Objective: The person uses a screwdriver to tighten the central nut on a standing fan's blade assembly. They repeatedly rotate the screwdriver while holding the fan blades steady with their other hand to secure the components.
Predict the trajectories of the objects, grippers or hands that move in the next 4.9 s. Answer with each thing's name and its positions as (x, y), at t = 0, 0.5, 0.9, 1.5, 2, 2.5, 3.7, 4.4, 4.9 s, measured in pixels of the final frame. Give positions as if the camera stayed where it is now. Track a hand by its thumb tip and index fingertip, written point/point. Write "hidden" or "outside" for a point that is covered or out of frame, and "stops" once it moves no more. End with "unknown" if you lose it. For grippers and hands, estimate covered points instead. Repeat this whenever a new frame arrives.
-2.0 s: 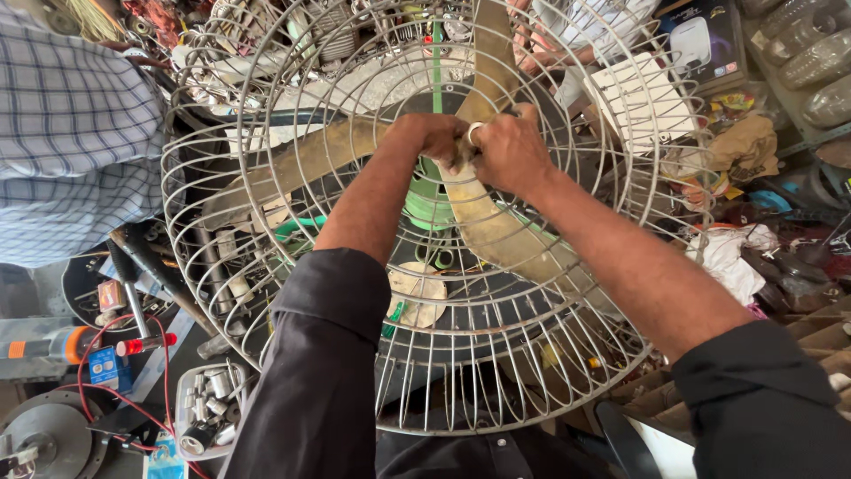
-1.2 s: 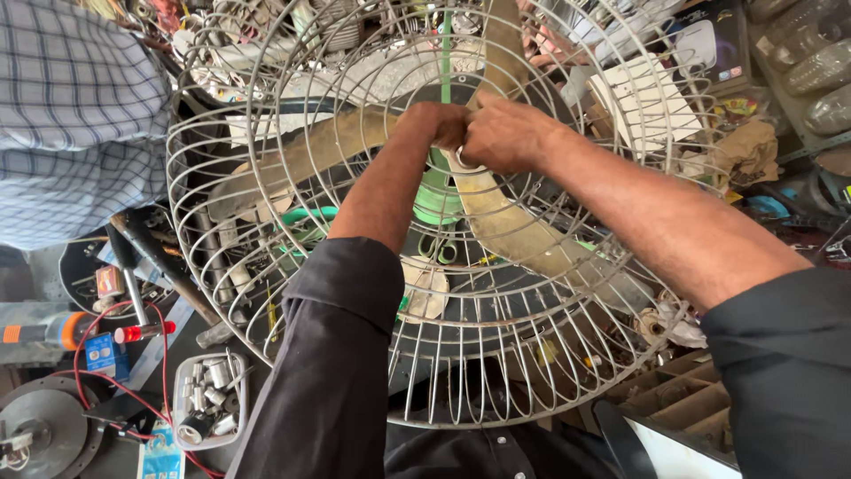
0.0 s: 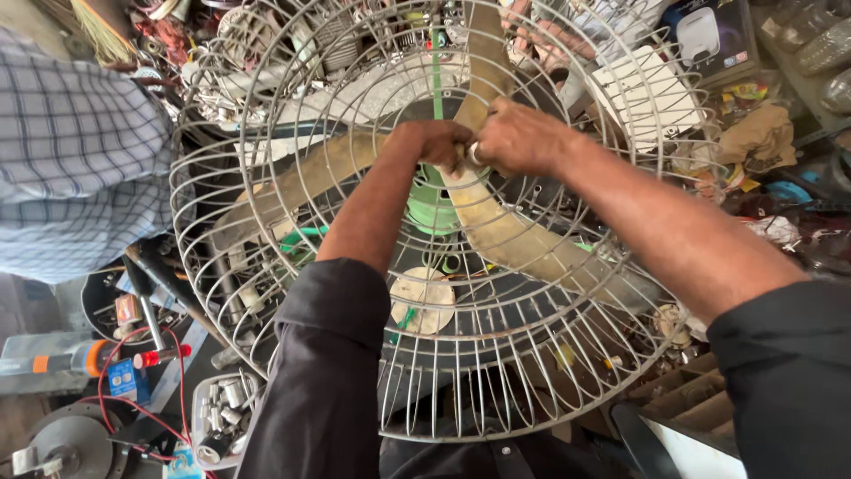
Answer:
three-blade metal fan rotor: (452, 152) (443, 152) (442, 153) (444, 151) (440, 149) (442, 145) (443, 146) (439, 142) (441, 138)
left hand: (452, 179)/(476, 154) (460, 144)/(455, 134) (460, 142)/(453, 134) (468, 146)/(452, 132) (462, 148)/(448, 133) (458, 120)/(438, 106) (475, 168)/(447, 117) (471, 163)/(437, 106) (476, 167)/(450, 129)
right hand: (489, 150)/(495, 168) (479, 163)/(492, 168) (487, 167)/(485, 172) (481, 158)/(474, 148) (473, 156)/(466, 144) (477, 146)/(451, 93) (467, 144)/(463, 84) (464, 123)/(462, 44) (462, 118)/(440, 105)

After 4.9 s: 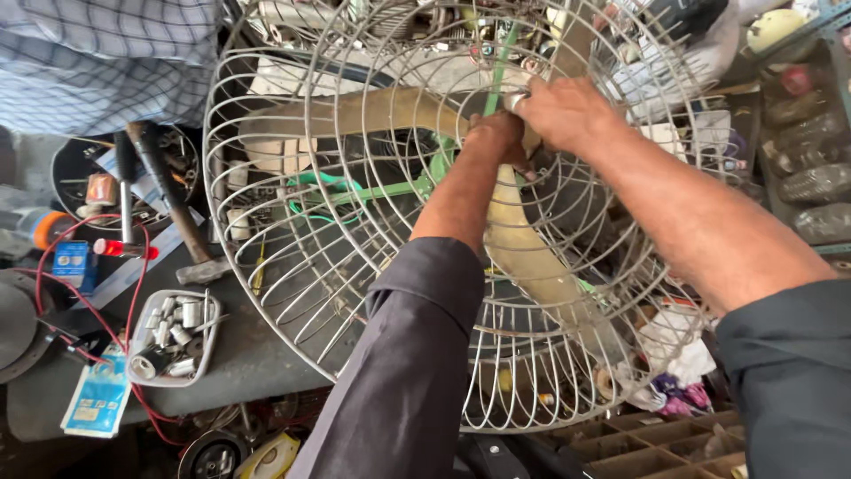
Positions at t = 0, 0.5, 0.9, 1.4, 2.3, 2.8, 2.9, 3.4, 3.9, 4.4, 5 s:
three-blade metal fan rotor: (500, 141) (505, 143) (511, 140) (493, 147) (519, 143) (513, 145) (510, 145) (511, 147) (509, 153) (501, 156) (501, 155)
green-handled screwdriver: hidden hidden hidden hidden (645, 180) (556, 148) (543, 150) (535, 152) (538, 155) hidden hidden
left hand: (525, 181)/(509, 135) (531, 183)/(519, 132) (534, 184)/(527, 142) (517, 174)/(516, 127) (530, 150)/(516, 134) (501, 172)/(527, 135) (493, 175)/(516, 143) (493, 177)/(517, 155) (490, 179)/(519, 157) stops
right hand: (538, 130)/(520, 110) (531, 118)/(488, 99) (539, 138)/(467, 100) (554, 159)/(541, 102) (635, 191)/(634, 166) (561, 151)/(553, 144) (552, 154)/(546, 145) (540, 159)/(543, 147) (542, 161)/(542, 156) (536, 167)/(534, 163) (539, 162)/(534, 157)

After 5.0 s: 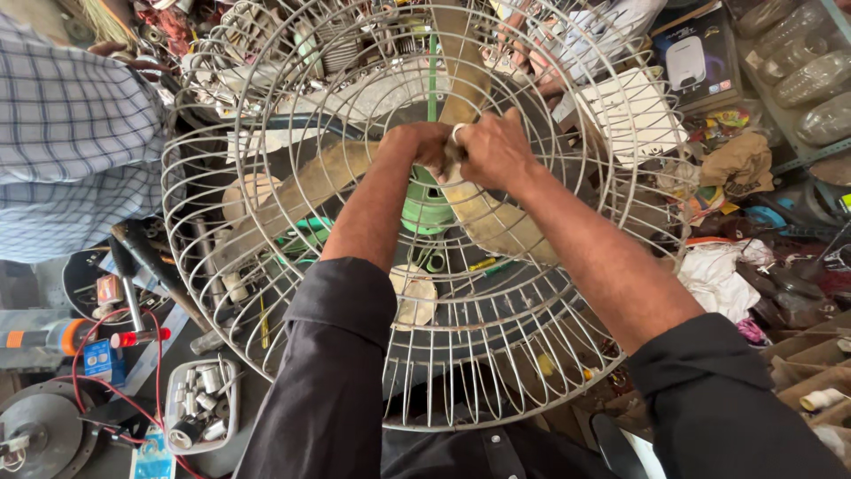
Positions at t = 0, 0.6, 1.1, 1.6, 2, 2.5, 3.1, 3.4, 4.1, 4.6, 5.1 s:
left hand: (441, 184)/(463, 160) (443, 185)/(462, 155) (443, 184)/(465, 156) (444, 185)/(460, 163) (441, 187)/(463, 161) (442, 186)/(461, 163) (440, 189)/(453, 166) (438, 190)/(449, 168) (460, 176)/(454, 161) (459, 169)/(456, 154) (459, 163)/(455, 162)
right hand: (469, 159)/(463, 155) (482, 153)/(481, 147) (489, 150)/(486, 145) (477, 152)/(482, 159) (478, 151)/(486, 154) (476, 143)/(483, 152) (469, 157)/(480, 160) (472, 166)/(476, 169) (471, 162)/(475, 166) (472, 156)/(474, 161) (512, 155)/(508, 153)

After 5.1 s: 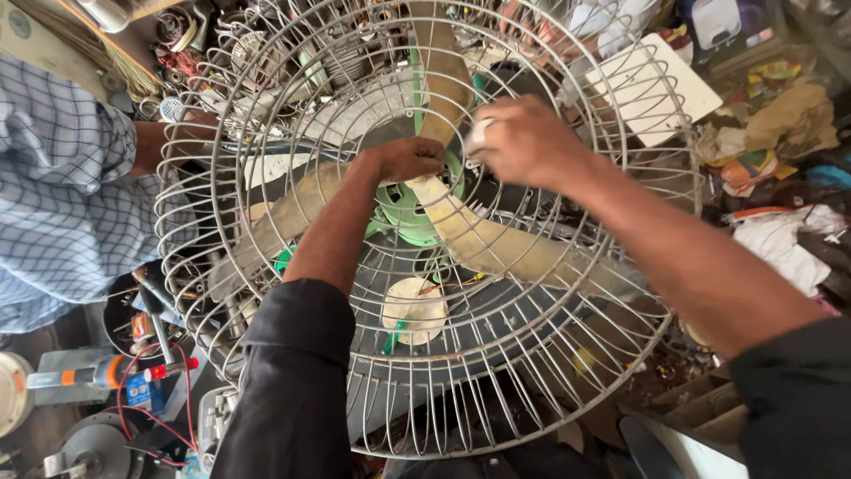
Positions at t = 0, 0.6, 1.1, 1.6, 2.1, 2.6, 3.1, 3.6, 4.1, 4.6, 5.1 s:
green-handled screwdriver: (477, 90) hidden hidden (435, 115) (436, 123) (433, 121) (439, 113) (450, 108) (447, 110) (446, 112) (452, 105)
left hand: (440, 169)/(439, 168) (441, 166)/(451, 155) (442, 164)/(451, 154) (442, 157)/(437, 148) (453, 170)/(459, 158) (451, 172)/(434, 148) (446, 178)/(436, 151) (446, 170)/(431, 156) (443, 172)/(434, 160) (455, 166)/(423, 142) (451, 157)/(429, 151)
right hand: (479, 156)/(475, 155) (448, 188)/(455, 173) (448, 171)/(450, 161) (445, 158)/(440, 145) (443, 174)/(439, 159) (445, 171)/(433, 166) (447, 167)/(433, 161) (449, 161)/(452, 145) (446, 164)/(442, 153) (449, 156)/(442, 153) (452, 146)/(438, 150)

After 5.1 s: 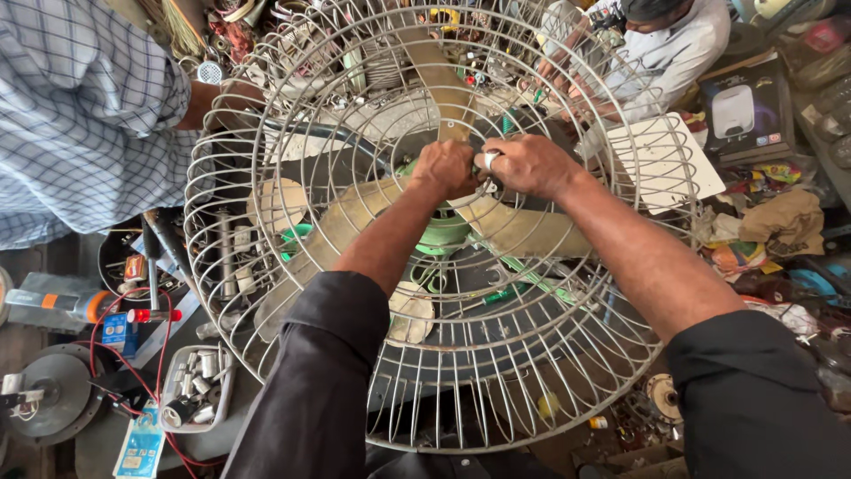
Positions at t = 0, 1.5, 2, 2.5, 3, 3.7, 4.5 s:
left hand: (485, 175)/(464, 165) (477, 188)/(477, 163) (477, 199)/(446, 140) (479, 203)/(437, 143) (477, 201)/(440, 147) (464, 200)/(462, 153) (476, 198)/(464, 159)
right hand: (495, 166)/(481, 166) (484, 172)/(474, 173) (473, 181)/(470, 144) (478, 178)/(475, 124) (472, 167)/(476, 130) (475, 174)/(478, 120) (453, 137)/(453, 124)

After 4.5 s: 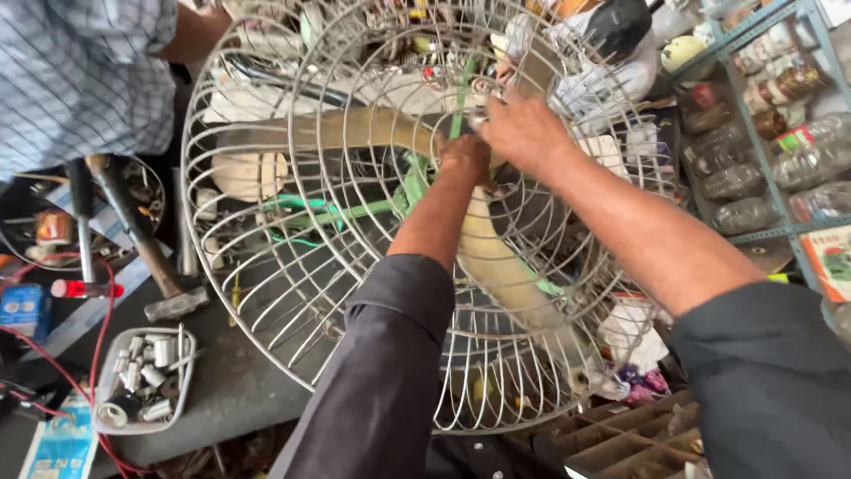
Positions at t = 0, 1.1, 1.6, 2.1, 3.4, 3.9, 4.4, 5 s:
three-blade metal fan rotor: (471, 160) (470, 154) (461, 155) (474, 167) (539, 152) (498, 153) (492, 168) (494, 173)
green-handled screwdriver: hidden hidden hidden hidden hidden (555, 160) (518, 170) (528, 169)
left hand: (492, 195)/(479, 155) (506, 182)/(510, 127) (484, 194)/(481, 139) (481, 195)/(489, 147) (569, 144)/(573, 137) (501, 168)/(523, 136) (487, 197)/(498, 171) (486, 199)/(500, 175)
right hand: (494, 132)/(493, 118) (500, 163)/(441, 130) (503, 162)/(462, 112) unknown

